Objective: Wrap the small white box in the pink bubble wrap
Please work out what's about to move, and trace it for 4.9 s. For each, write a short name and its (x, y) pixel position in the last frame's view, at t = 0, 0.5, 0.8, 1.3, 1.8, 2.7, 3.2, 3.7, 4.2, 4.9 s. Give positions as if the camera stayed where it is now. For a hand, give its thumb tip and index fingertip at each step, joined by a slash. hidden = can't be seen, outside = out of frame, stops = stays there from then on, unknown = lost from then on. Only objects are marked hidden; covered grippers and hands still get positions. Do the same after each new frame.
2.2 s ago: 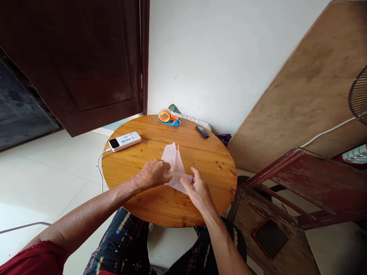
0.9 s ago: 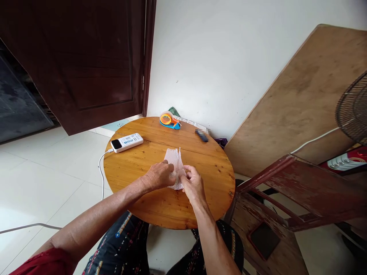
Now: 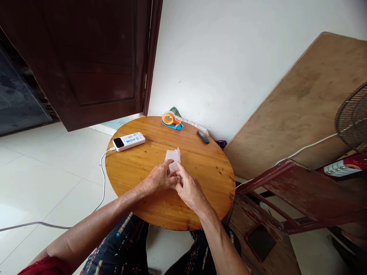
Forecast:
pink bubble wrap sheet: (173, 166) (173, 169) (174, 169) (174, 169) (175, 169) (175, 171) (174, 170) (175, 168) (176, 167) (172, 184)
left hand: (174, 177)/(173, 161) (171, 178)/(171, 173) (172, 178)/(173, 167) (173, 179)/(177, 176) (174, 180)/(178, 176) (174, 181)/(178, 177) (173, 181)/(177, 177) (173, 180)/(177, 176) (170, 178)/(172, 170) (168, 185)/(174, 174)
right hand: (176, 182)/(173, 161) (186, 171)/(184, 164) (181, 168)/(172, 165) (185, 160)/(181, 158) (186, 154)/(180, 153) (176, 154)/(174, 145) (173, 156)/(178, 156) (175, 153)/(180, 156) (180, 161)/(182, 163) (178, 187)/(174, 188)

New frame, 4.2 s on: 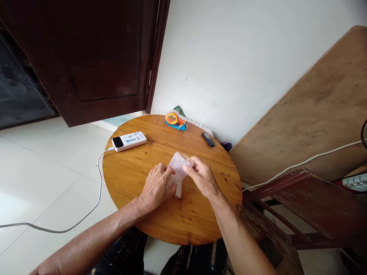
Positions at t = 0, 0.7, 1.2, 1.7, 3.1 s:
pink bubble wrap sheet: (178, 173) (174, 192) (174, 177) (173, 177) (174, 173)
left hand: (171, 183)/(173, 175) (169, 192)/(175, 179) (172, 177)/(165, 178) (173, 174)/(171, 173) (173, 169)/(173, 167)
right hand: (183, 167)/(185, 168) (180, 195)/(176, 196) (178, 170)/(177, 169) (175, 180)/(176, 164) (178, 176)/(174, 170)

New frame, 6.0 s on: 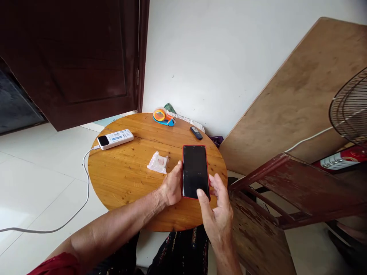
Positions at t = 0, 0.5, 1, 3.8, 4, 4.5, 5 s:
smartphone in red case: (196, 172) (196, 179) (197, 180) hidden (245, 223) hidden hidden
left hand: (183, 161)/(201, 165) (183, 166)/(198, 172) (184, 166)/(197, 172) (154, 166)/(156, 162) (155, 161)/(157, 148) (156, 167)/(159, 149) (158, 171)/(160, 147)
right hand: (196, 189)/(214, 172) (205, 193)/(210, 180) (201, 193)/(210, 177) (227, 208)/(225, 207) (184, 176)/(180, 176) (165, 160)/(162, 163) (172, 143)/(172, 149)

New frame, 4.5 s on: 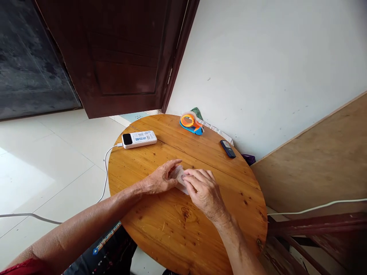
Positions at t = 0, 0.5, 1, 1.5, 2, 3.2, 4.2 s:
pink bubble wrap sheet: (180, 180) (185, 178) (183, 186) (179, 192) (184, 180) (182, 173) (184, 173)
small white box: (183, 180) (185, 179) (179, 196) (178, 202) (179, 190) (180, 184) (185, 186)
left hand: (176, 182)/(182, 161) (177, 188)/(184, 160) (185, 176)/(184, 169) (181, 178)/(184, 171) (176, 167)/(178, 158) (164, 160)/(163, 149) (166, 192)/(177, 186)
right hand: (188, 178)/(183, 181) (199, 158)/(196, 164) (207, 158)/(204, 162) (198, 170)/(200, 184) (200, 166)/(199, 172) (203, 162)/(202, 171) (201, 164)/(201, 166)

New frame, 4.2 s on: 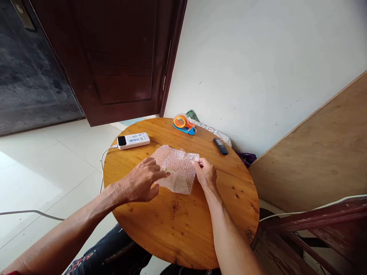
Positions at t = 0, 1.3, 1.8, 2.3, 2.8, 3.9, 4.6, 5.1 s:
pink bubble wrap sheet: (175, 169) (165, 182) (165, 181) (165, 182) (165, 181) (165, 184) (167, 183) (167, 182)
left hand: (155, 185)/(166, 180) (173, 216)/(179, 221) (183, 219)/(181, 225) (174, 209)/(177, 214) (176, 216)/(179, 214) (179, 224)/(182, 218) (167, 203)/(170, 186) (169, 205)/(170, 190)
right hand: (193, 160)/(193, 164) (193, 161)/(193, 160) (195, 160)/(195, 159) (194, 160)/(196, 158) (200, 156)/(200, 156) (190, 186)/(184, 177) (173, 177)/(171, 168) (182, 169)/(177, 165)

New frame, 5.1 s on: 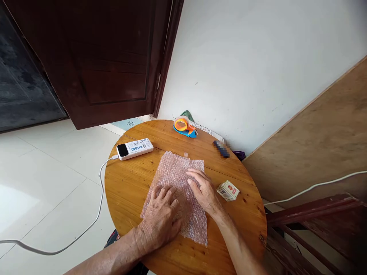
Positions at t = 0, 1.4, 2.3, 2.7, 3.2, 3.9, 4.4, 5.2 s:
pink bubble wrap sheet: (178, 196) (181, 189) (180, 187) (180, 186) (179, 186) (177, 184) stops
small white box: (228, 191) (228, 191) (228, 191) (228, 191) (228, 191) (228, 191) (228, 191) (183, 184)
left hand: (181, 219)/(180, 203) (184, 219)/(182, 213) (184, 226)/(182, 217) (187, 228)/(185, 217) (182, 222)/(182, 217) (180, 211)/(186, 207) (201, 239)/(202, 219) (206, 245)/(201, 222)
right hand: (191, 178)/(185, 173) (188, 150)/(189, 145) (197, 180)/(190, 172) (197, 179)/(192, 173) (199, 181)/(191, 174) (195, 182)/(187, 173) (202, 180)/(194, 174) (187, 190)/(184, 176)

